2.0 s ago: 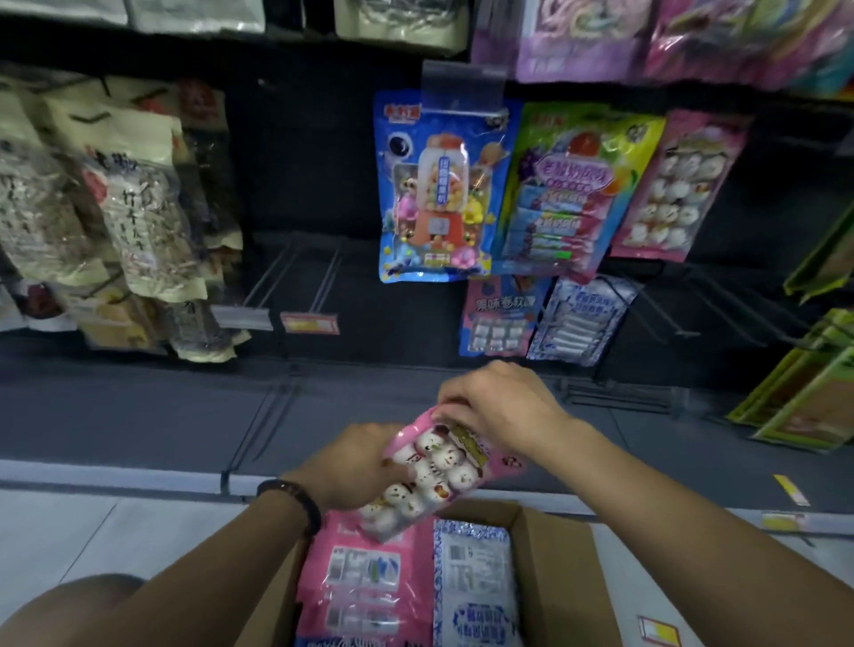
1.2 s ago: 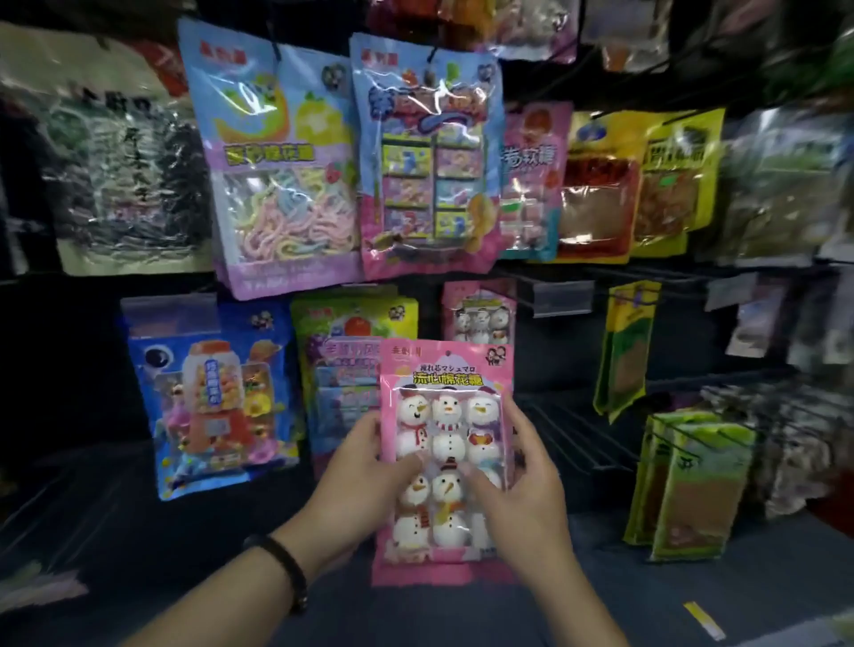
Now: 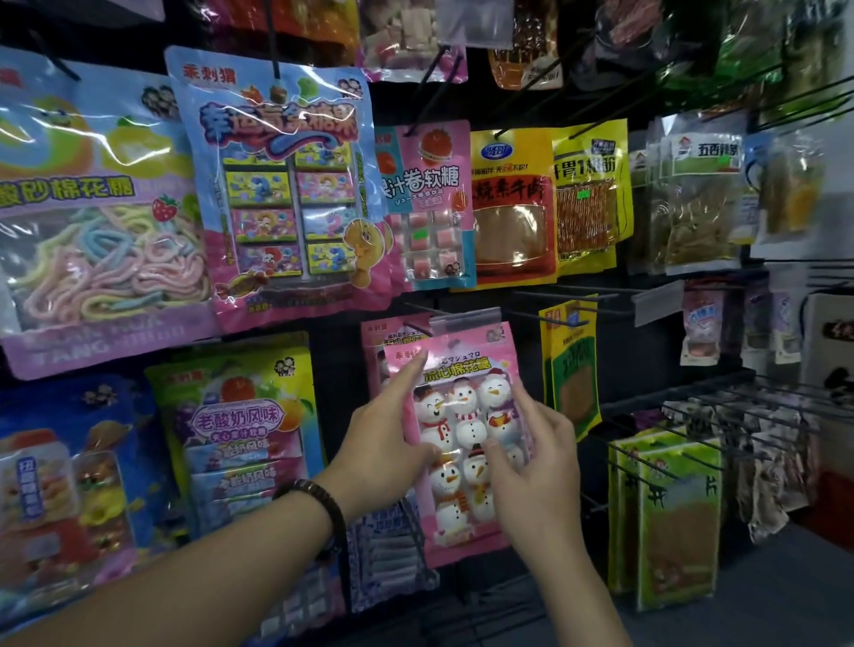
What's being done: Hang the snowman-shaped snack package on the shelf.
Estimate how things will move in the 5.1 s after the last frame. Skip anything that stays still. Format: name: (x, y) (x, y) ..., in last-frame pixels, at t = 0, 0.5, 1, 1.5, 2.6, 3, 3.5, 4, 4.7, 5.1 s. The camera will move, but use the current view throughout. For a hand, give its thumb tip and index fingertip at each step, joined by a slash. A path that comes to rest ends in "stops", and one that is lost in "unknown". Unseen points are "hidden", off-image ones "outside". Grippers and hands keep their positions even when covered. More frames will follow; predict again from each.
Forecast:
pink snowman marshmallow package: (467, 444) (434, 409) (441, 402) stops
pink snowman marshmallow package: outside outside outside outside outside outside outside outside (416, 493) (472, 460)
left hand: (438, 440)/(423, 338) (418, 415)/(409, 334) (269, 633)/(299, 591) outside outside outside outside outside (350, 431)/(353, 382) (428, 403)/(429, 358)
right hand: (489, 435)/(514, 381) (436, 460)/(455, 409) (342, 570)/(338, 509) outside outside outside outside outside (437, 464)/(434, 441) (501, 437)/(524, 398)

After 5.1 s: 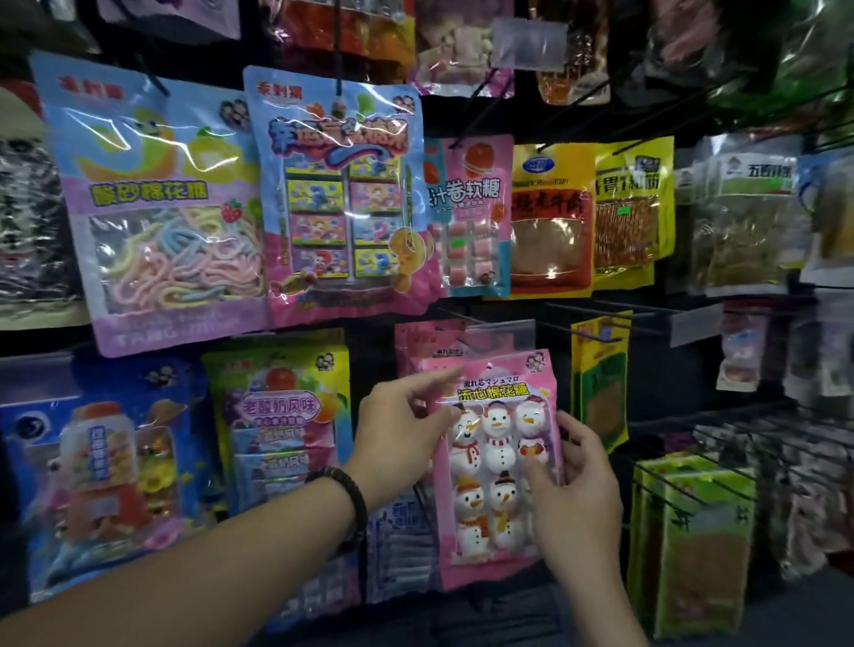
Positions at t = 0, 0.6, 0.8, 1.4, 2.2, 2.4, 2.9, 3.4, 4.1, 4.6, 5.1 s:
pink snowman marshmallow package: (495, 467) (491, 440) (489, 434) (483, 442) (483, 404) stops
left hand: (458, 407)/(462, 364) (460, 391)/(460, 347) (461, 389)/(461, 343) (457, 384)/(446, 340) (287, 552)/(315, 536) outside outside outside outside outside outside
right hand: (528, 446)/(552, 410) (505, 432)/(530, 396) (494, 438)/(510, 402) (483, 439)/(504, 399) (332, 566)/(335, 519) outside outside outside outside outside outside

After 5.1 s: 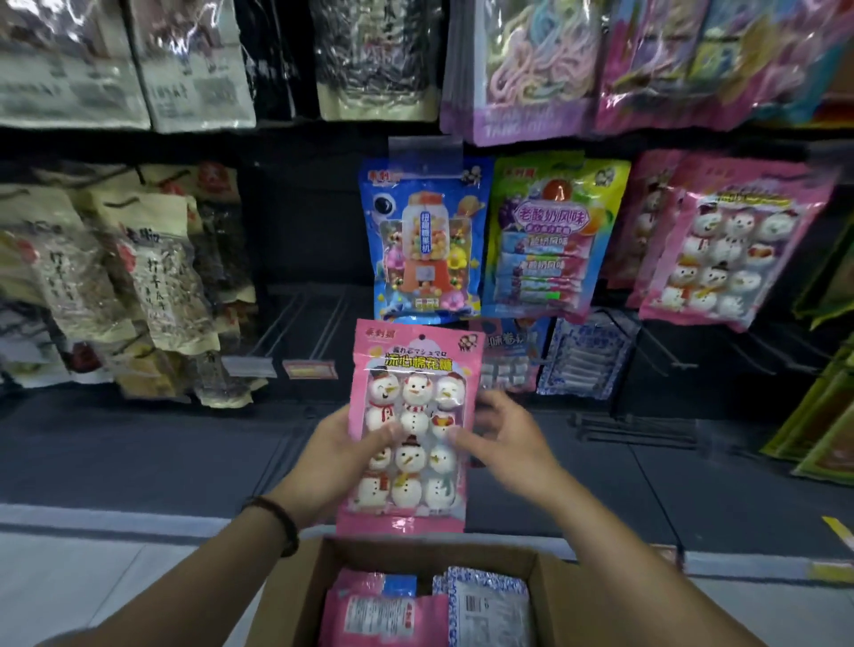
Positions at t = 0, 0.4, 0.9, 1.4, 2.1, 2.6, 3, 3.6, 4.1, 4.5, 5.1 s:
pink snowman marshmallow package: (412, 427) (546, 356) (712, 317) (767, 287) (736, 274) (714, 259) (724, 246) stops
pink snowman marshmallow package: (387, 622) (387, 622) (387, 622) (387, 622) (387, 622) (387, 622) (387, 622) (387, 622) (356, 639) outside (365, 596)
left hand: (401, 423)/(402, 409) (497, 326)/(480, 249) (690, 280)/(715, 220) (744, 240)/(799, 183) (730, 233)/(757, 172) (709, 226)/(734, 176) (624, 326)/(641, 314) (337, 562)/(341, 562) (321, 598)/(334, 575) (339, 576)/(330, 570) (302, 590)/(324, 530)
right hand: (445, 431)/(459, 399) (598, 361)/(599, 325) (766, 309)/(821, 250) (843, 284)/outside (814, 265)/outside (751, 277)/(769, 243) (652, 317)/(653, 287) (402, 584)/(404, 565) (394, 645)/(414, 583) (405, 646)/(417, 575) (382, 567)/(397, 553)

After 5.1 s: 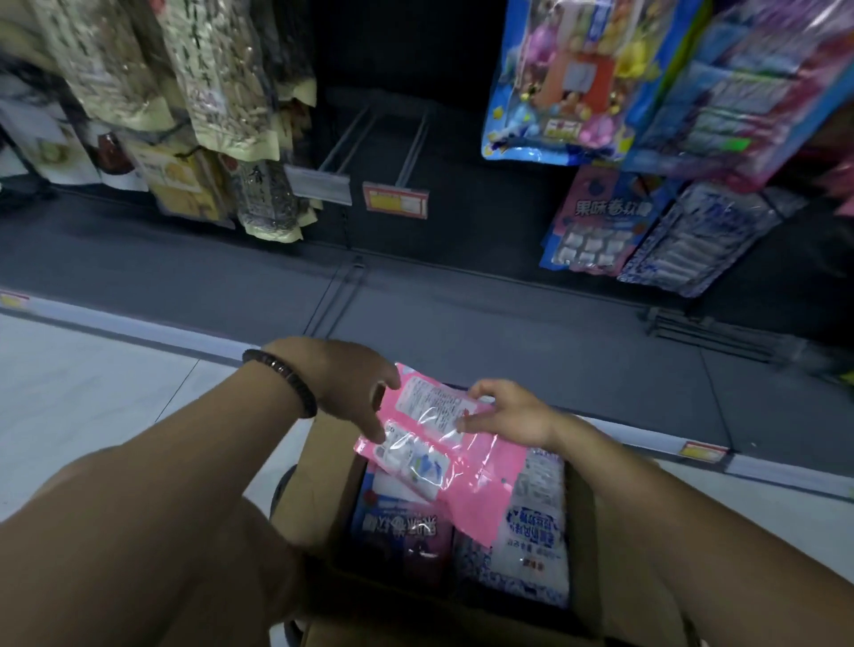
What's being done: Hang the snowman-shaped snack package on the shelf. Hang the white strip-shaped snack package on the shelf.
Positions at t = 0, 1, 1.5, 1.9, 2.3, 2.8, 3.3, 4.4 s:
pink snowman marshmallow package: (440, 451) (619, 327) outside outside outside outside outside outside
left hand: (387, 438)/(401, 384) (568, 292)/(566, 296) outside outside outside outside outside (477, 488)/(462, 466)
right hand: (454, 426)/(466, 415) (681, 284)/(677, 290) outside outside outside outside outside (524, 579)/(494, 518)

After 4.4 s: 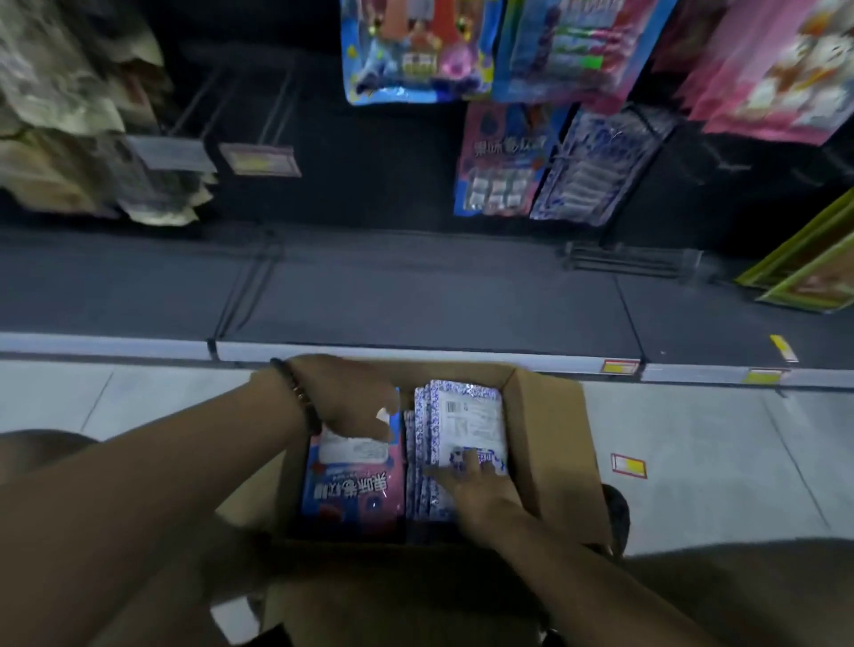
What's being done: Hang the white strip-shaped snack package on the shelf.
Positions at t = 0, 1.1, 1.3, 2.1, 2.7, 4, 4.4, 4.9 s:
blue-and-white strip candy package: (467, 443) (491, 425) (475, 414) (571, 341) (675, 265) (625, 203) stops
left hand: (392, 436)/(381, 419) (393, 416)/(396, 387) (439, 409)/(439, 333) (568, 250)/(558, 286) (677, 188)/(635, 204) (624, 144)/(582, 153) (552, 301)/(546, 294) (396, 406)/(400, 385)
right hand: (464, 509)/(433, 461) (502, 380)/(485, 348) (482, 364)/(481, 369) (652, 264)/(635, 291) (751, 195)/(741, 207) (651, 209)/(642, 223) (585, 271)/(589, 288) (449, 416)/(456, 427)

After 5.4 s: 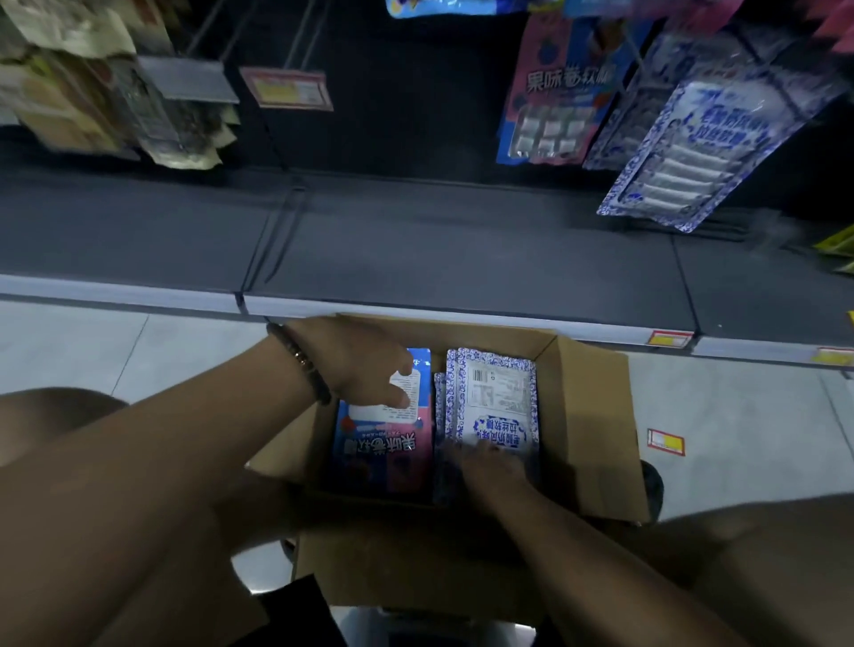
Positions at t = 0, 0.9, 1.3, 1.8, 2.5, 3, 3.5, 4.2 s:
blue-and-white strip candy package: (494, 416) (494, 431) (516, 389) (520, 337) (715, 256) (801, 190) (780, 180) (774, 159)
left hand: (414, 394)/(413, 366) (428, 391)/(404, 382) (479, 395)/(482, 335) (493, 297)/(503, 296) (741, 162)/(687, 202) (783, 114)/(723, 144) (753, 107)/(713, 141) (699, 118)/(679, 157)
right hand: (476, 480)/(451, 439) (532, 428)/(483, 394) (529, 350)/(521, 336) (627, 269)/(636, 284) (793, 177)/(784, 190) outside (793, 162)/(851, 131) (701, 248)/(702, 228)

